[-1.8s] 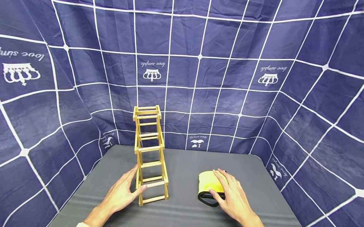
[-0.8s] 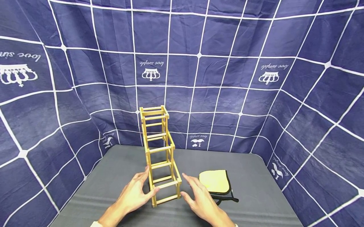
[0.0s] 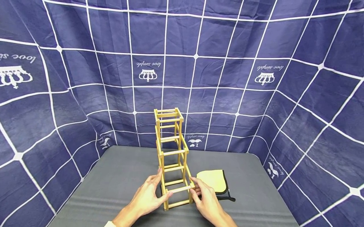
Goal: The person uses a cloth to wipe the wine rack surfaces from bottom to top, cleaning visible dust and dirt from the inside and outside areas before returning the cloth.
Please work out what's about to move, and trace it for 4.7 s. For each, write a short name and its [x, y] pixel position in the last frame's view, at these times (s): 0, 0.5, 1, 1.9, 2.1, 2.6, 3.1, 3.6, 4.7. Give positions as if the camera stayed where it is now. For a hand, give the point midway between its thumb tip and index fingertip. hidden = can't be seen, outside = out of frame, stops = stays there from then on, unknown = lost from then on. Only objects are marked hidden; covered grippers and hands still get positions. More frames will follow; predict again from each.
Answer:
wooden wine rack: [172, 158] [181, 159] stops
yellow and black cloth: [213, 183] [213, 183] [211, 182] [211, 186] [209, 189] [208, 192] [207, 192] [212, 187] [211, 188]
left hand: [165, 181] [173, 183] stops
right hand: [188, 187] [198, 186] [204, 188] [204, 189] [200, 191] [202, 196] [200, 201] [210, 191] [209, 190]

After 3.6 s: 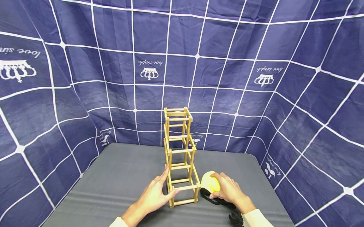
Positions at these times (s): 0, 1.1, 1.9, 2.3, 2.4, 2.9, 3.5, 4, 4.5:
yellow and black cloth: [210, 185] [210, 186] [218, 189] [197, 199] [193, 197] [186, 201] [189, 197] [199, 197] [213, 189]
right hand: [208, 190] [207, 188] [215, 191] [195, 200] [189, 197] [184, 200] [185, 201] [195, 197] [209, 187]

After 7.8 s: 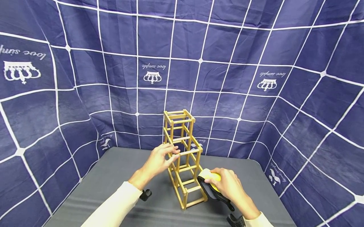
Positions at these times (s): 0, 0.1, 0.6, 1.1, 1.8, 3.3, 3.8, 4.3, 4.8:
yellow and black cloth: [209, 182] [208, 181] [202, 173] [206, 178] [180, 179] [185, 171] [184, 171] [192, 169] [187, 173]
right hand: [205, 179] [204, 178] [199, 170] [203, 178] [177, 174] [182, 165] [181, 167] [190, 168] [184, 173]

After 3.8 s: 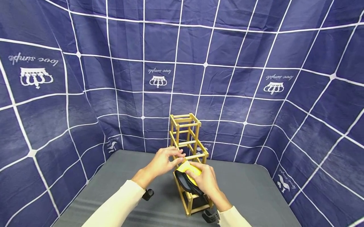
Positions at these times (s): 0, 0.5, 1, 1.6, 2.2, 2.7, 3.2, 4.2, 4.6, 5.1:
yellow and black cloth: [188, 175] [197, 173] [192, 176] [194, 174] [216, 165] [207, 164] [203, 165] [211, 165] [200, 154] [199, 154]
right hand: [185, 170] [194, 172] [189, 176] [193, 174] [220, 162] [206, 161] [200, 167] [211, 162] [197, 158] [196, 158]

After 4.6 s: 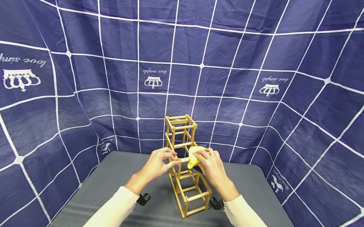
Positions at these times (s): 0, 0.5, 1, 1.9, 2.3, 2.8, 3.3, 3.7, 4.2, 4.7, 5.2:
yellow and black cloth: [196, 157] [195, 157] [205, 150] [202, 156] [198, 151] [188, 149] [183, 156] [179, 154] [184, 143] [177, 147] [177, 143]
left hand: [176, 165] [176, 161] [172, 131] [174, 131] [174, 131] [173, 130] stops
right hand: [193, 161] [192, 161] [204, 146] [197, 152] [193, 145] [182, 148] [176, 156] [173, 152] [180, 137] [173, 143] [173, 136]

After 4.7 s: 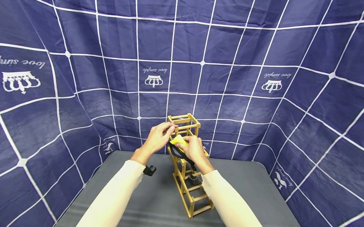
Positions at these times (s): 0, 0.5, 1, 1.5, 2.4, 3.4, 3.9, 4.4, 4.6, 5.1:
yellow and black cloth: [179, 146] [179, 142] [194, 140] [203, 138] [197, 138] [196, 126] [189, 123] [193, 125] [194, 125] [207, 129]
left hand: [173, 128] [173, 128] [173, 128] [173, 128] [172, 130] [185, 167] stops
right hand: [175, 142] [175, 135] [193, 130] [202, 130] [195, 133] [196, 127] [177, 129] [191, 128] [195, 127] [211, 128]

